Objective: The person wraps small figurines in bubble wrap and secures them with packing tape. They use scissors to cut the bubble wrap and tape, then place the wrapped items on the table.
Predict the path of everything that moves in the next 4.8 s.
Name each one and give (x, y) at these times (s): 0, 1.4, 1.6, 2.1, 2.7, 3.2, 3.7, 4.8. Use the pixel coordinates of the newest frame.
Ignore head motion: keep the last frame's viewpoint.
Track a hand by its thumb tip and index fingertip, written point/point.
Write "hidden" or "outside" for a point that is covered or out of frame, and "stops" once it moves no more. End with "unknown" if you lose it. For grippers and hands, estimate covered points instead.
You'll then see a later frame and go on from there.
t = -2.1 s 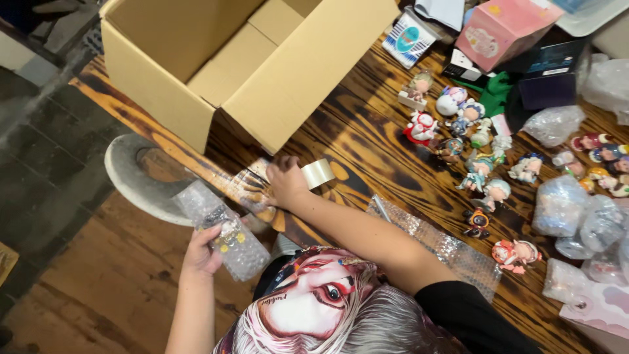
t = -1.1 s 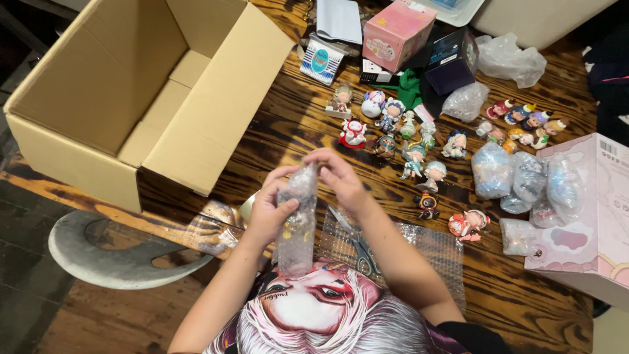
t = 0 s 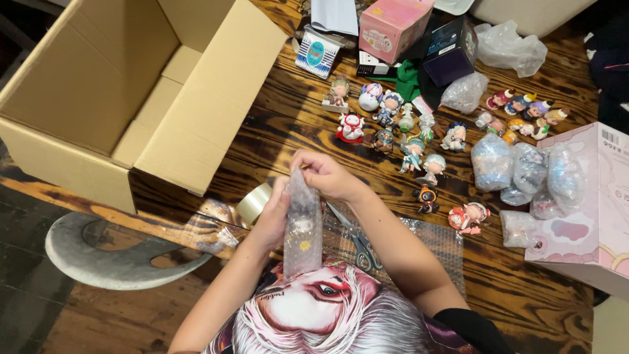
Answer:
bubble-wrapped figurine with yellow spots: (303, 224) (301, 210) (306, 207) (313, 208) (292, 184) (293, 194) (285, 191) (300, 197)
left hand: (283, 189)/(302, 176) (273, 164)/(283, 166) (278, 165)/(283, 167) (299, 216)/(295, 184) (265, 185)/(270, 184) (279, 198)/(276, 193) (295, 213)/(259, 193) (286, 216)/(274, 201)
right hand: (298, 177)/(296, 174) (295, 201)/(288, 166) (294, 195)/(284, 164) (295, 191)/(292, 185) (327, 194)/(324, 171) (309, 190)/(308, 184) (311, 181)/(301, 183) (317, 199)/(305, 172)

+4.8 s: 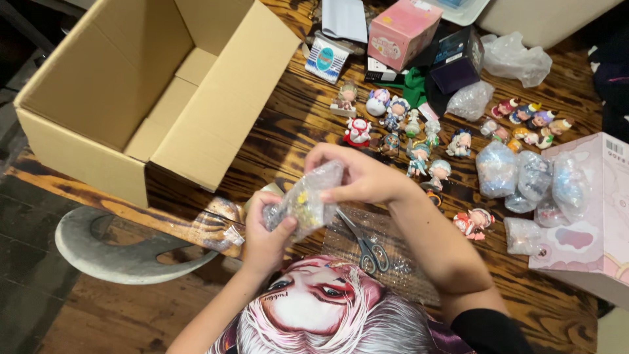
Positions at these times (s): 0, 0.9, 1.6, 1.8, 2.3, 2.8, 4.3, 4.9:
bubble-wrapped figurine with yellow spots: (306, 200) (298, 189) (250, 194) (224, 206) (150, 279) (185, 296) (282, 264) (290, 271)
roll of clear packing tape: (267, 195) (267, 195) (267, 195) (267, 195) (271, 200) (281, 208) (284, 213) (286, 231)
left hand: (291, 219)/(279, 204) (293, 221)/(275, 178) (268, 232)/(210, 167) (223, 259)/(183, 183) (148, 318)/(102, 274) (137, 330)/(186, 262) (285, 236)/(295, 251) (290, 262)/(304, 258)
right hand: (323, 201)/(311, 174) (299, 234)/(312, 154) (269, 219)/(258, 156) (240, 232)/(235, 168) (247, 229)/(252, 220) (258, 225)/(256, 214) (291, 262)/(285, 241) (294, 273)/(292, 240)

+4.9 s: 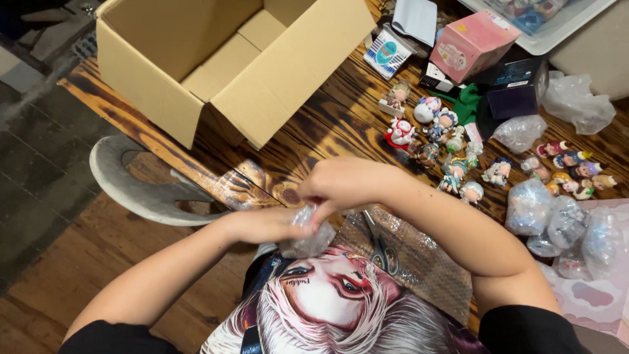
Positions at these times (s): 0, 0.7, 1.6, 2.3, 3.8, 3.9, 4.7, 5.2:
bubble-wrapped figurine with yellow spots: (309, 234) (303, 235) (295, 237) (283, 203) (284, 176) (297, 187) (327, 180) (329, 161)
roll of clear packing tape: (345, 179) (342, 201) (328, 175) (342, 160) (348, 174) (365, 182) (371, 208) (358, 208)
left hand: (311, 226)/(321, 229) (293, 256)/(303, 239) (286, 250)/(283, 212) (270, 192)/(283, 170) (275, 149)/(304, 139) (289, 164)/(315, 142) (332, 224)/(321, 171) (347, 167)/(335, 144)
right hand: (316, 235)/(320, 204) (303, 237)/(297, 194) (304, 249)/(296, 221) (311, 199)/(319, 187) (318, 197)/(307, 167) (323, 208)/(302, 164) (329, 205)/(330, 168) (326, 208)/(322, 167)

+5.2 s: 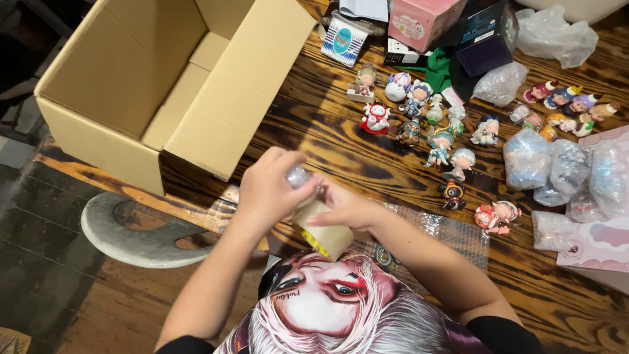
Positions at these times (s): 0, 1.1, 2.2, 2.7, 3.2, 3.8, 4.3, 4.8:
bubble-wrapped figurine with yellow spots: (299, 179) (266, 163) (296, 218) (304, 212) (297, 215) (294, 225) (295, 221) (300, 231)
roll of clear packing tape: (323, 230) (305, 218) (363, 181) (348, 174) (319, 208) (317, 182) (317, 179) (327, 183)
left hand: (317, 181)/(301, 160) (236, 154)/(249, 139) (268, 184)/(306, 192) (278, 182)/(311, 184) (294, 192)/(299, 198) (298, 214)/(292, 202) (298, 209)/(294, 199) (312, 219)/(315, 214)
right hand: (311, 224)/(300, 181) (311, 255)/(324, 237) (353, 217)/(376, 211) (331, 207)/(338, 195) (320, 189)/(313, 195) (325, 172)/(309, 167) (330, 173)/(312, 164) (338, 166)/(326, 170)

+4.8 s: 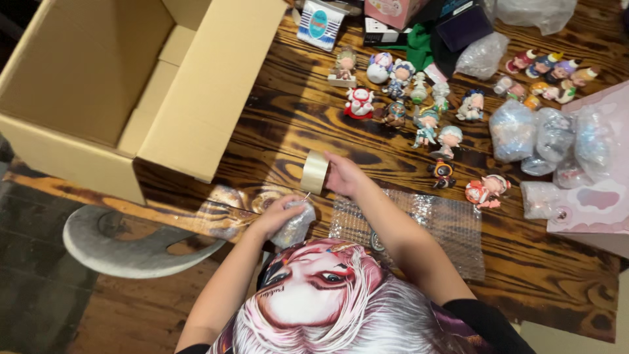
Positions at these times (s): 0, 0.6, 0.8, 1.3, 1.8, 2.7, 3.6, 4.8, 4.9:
bubble-wrapped figurine with yellow spots: (293, 223) (294, 226) (292, 225) (296, 221) (293, 223) (291, 215) (262, 235) (291, 201) (290, 201)
roll of clear packing tape: (314, 172) (315, 171) (315, 171) (315, 171) (315, 171) (313, 202) (308, 201) (355, 142) (359, 142)
black-handled scissors: hidden (368, 218) (387, 216) (366, 206) (368, 211) (356, 208) stops
left hand: (303, 210)/(306, 205) (302, 215)/(302, 192) (302, 217)/(311, 197) (306, 215)/(313, 189) (304, 219)/(312, 187) (284, 192)/(308, 173) (230, 214)/(269, 169) (289, 182)/(291, 172) (288, 183)/(291, 173)
right hand: (325, 153)/(313, 159) (378, 238)/(386, 233) (392, 230)/(396, 232) (379, 214)/(375, 215) (387, 221)/(383, 213) (315, 178)/(311, 174) (299, 198)/(290, 193) (353, 133)/(355, 134) (357, 134)/(353, 134)

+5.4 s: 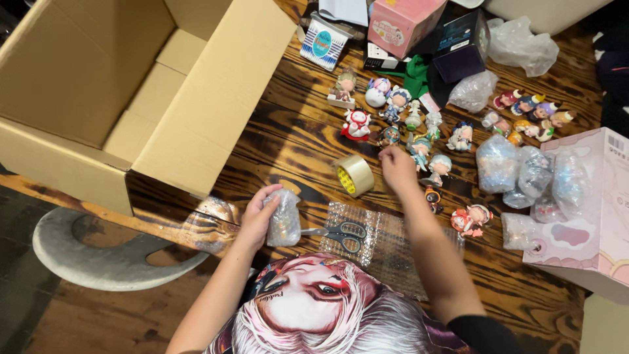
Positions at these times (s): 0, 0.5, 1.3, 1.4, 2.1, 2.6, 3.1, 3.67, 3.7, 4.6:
bubble-wrapped figurine with yellow spots: (283, 217) (303, 217) (308, 207) (310, 209) (333, 241) (468, 232) (491, 242) stops
black-handled scissors: (336, 233) (336, 233) (336, 233) (336, 233) (336, 233) (336, 233) (355, 246) (255, 207) (255, 204) (248, 211)
left hand: (278, 198)/(280, 186) (300, 209)/(292, 194) (287, 198)/(284, 179) (284, 202)/(283, 187) (323, 232)/(338, 235) (358, 244)/(362, 241) (317, 259)/(317, 236) (236, 222)/(230, 210) (234, 219)/(228, 207) (327, 230)/(318, 224)
right hand: (386, 155)/(382, 154) (310, 254)/(301, 220) (322, 232)/(342, 193) (309, 241)/(339, 203) (320, 267)/(372, 242) (469, 238)/(497, 233) (484, 250)/(500, 245) (439, 230)/(444, 225) (440, 229)/(445, 224) (439, 198)/(446, 198)

